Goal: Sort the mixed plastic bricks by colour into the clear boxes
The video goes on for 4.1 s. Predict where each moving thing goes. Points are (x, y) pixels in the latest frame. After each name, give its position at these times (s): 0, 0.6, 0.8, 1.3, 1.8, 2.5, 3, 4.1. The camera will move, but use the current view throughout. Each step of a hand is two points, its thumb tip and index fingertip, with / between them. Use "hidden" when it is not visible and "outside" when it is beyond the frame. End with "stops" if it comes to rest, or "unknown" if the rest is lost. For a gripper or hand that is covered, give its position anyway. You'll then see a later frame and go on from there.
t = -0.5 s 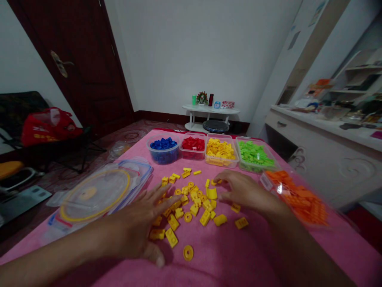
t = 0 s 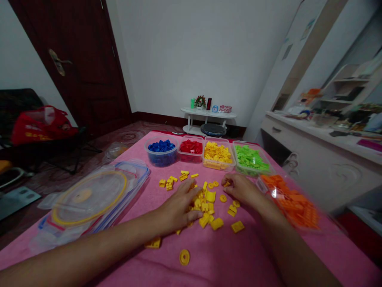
left hand: (203, 216)/(204, 189) (189, 181)/(194, 176) (189, 180)/(193, 176) (189, 179)/(193, 176) (189, 181)/(194, 178) (190, 181)/(194, 178) (191, 183)/(195, 179) (191, 174)/(197, 169)
right hand: (227, 188)/(223, 185) (218, 177)/(216, 177) (217, 174)/(215, 173) (215, 155)/(213, 153) (213, 185)/(203, 177) (224, 154)/(223, 147) (220, 205)/(214, 196) unknown

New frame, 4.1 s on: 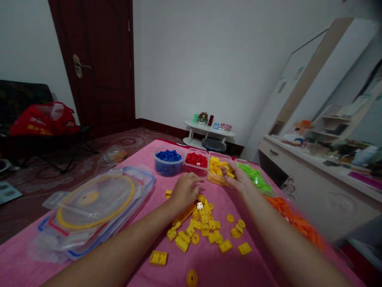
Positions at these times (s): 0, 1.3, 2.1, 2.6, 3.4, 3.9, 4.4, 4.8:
left hand: (199, 187)/(205, 183) (197, 193)/(201, 195) (197, 192)/(201, 194) (197, 192)/(201, 191) (190, 177)/(191, 185) (206, 198)/(206, 195) (198, 210)/(204, 202) (217, 191)/(224, 183)

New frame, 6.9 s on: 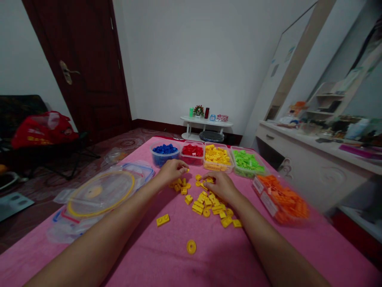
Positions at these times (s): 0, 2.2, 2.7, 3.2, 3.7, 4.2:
handful of yellow bricks: (208, 182) (214, 177) hidden hidden hidden hidden
handful of yellow bricks: hidden hidden hidden (203, 174) (202, 179) (196, 188)
left hand: (186, 170)/(188, 170) (193, 162)/(189, 163) (188, 173)/(188, 167) (190, 182)/(191, 180) (202, 171)/(201, 169) (173, 206)/(176, 202)
right hand: (205, 183)/(201, 178) (210, 168)/(210, 169) (212, 156)/(212, 153) (199, 176)/(198, 173) (198, 168)/(197, 172) (190, 191)/(190, 190)

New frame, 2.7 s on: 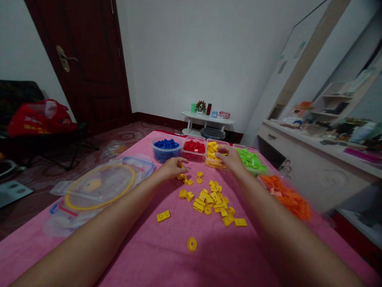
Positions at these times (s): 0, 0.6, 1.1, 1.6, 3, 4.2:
handful of yellow bricks: hidden (205, 172) (205, 177) (197, 185) hidden hidden
left hand: (190, 170)/(189, 163) (191, 179)/(192, 177) (206, 168)/(205, 167) (174, 203)/(178, 199) (186, 178)/(181, 171) (193, 177)/(191, 177)
right hand: (215, 154)/(215, 150) (201, 173)/(200, 170) (201, 165)/(199, 169) (192, 188)/(192, 187) unknown

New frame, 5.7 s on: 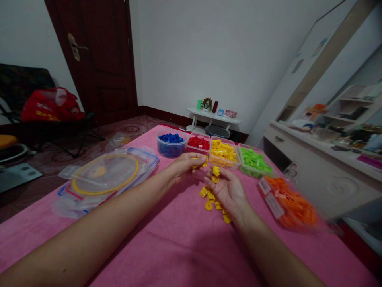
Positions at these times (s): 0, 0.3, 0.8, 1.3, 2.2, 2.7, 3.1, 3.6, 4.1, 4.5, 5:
handful of yellow bricks: (215, 175) (210, 172) (218, 188) (235, 142) hidden hidden hidden hidden hidden hidden hidden
left hand: (211, 160)/(207, 163) (209, 146)/(219, 155) (227, 171)/(234, 162) (204, 164)/(208, 166) (216, 188)/(216, 184) (209, 187)/(212, 181) (207, 183)/(205, 183) (214, 196)/(214, 188) (216, 195)/(213, 186) stops
right hand: (217, 169)/(213, 166) (219, 168)/(207, 167) (212, 171)/(213, 173) (237, 130)/(237, 135) (215, 190)/(211, 187) (220, 172)/(224, 177) (218, 179)/(217, 176) (221, 184)/(222, 181) (238, 151)/(239, 148) (227, 156)/(223, 154) (227, 154)/(225, 156)

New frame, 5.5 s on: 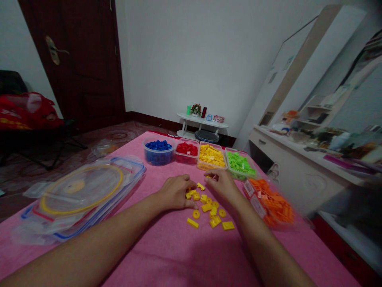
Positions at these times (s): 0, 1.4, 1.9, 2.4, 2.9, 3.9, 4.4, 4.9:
long thin yellow brick: (192, 222) (192, 222) (192, 222) (192, 222) (192, 222) (201, 185) (196, 188) (201, 185)
handful of yellow bricks: hidden (206, 202) (202, 204) (193, 188) (185, 180) (179, 179) (182, 162) hidden
left hand: (199, 210)/(197, 188) (191, 177)/(194, 177) (200, 212)/(204, 190) (190, 187)/(194, 180) (183, 173)/(187, 167) (184, 175)/(182, 177) (180, 153)/(188, 156) (185, 176)/(187, 171)

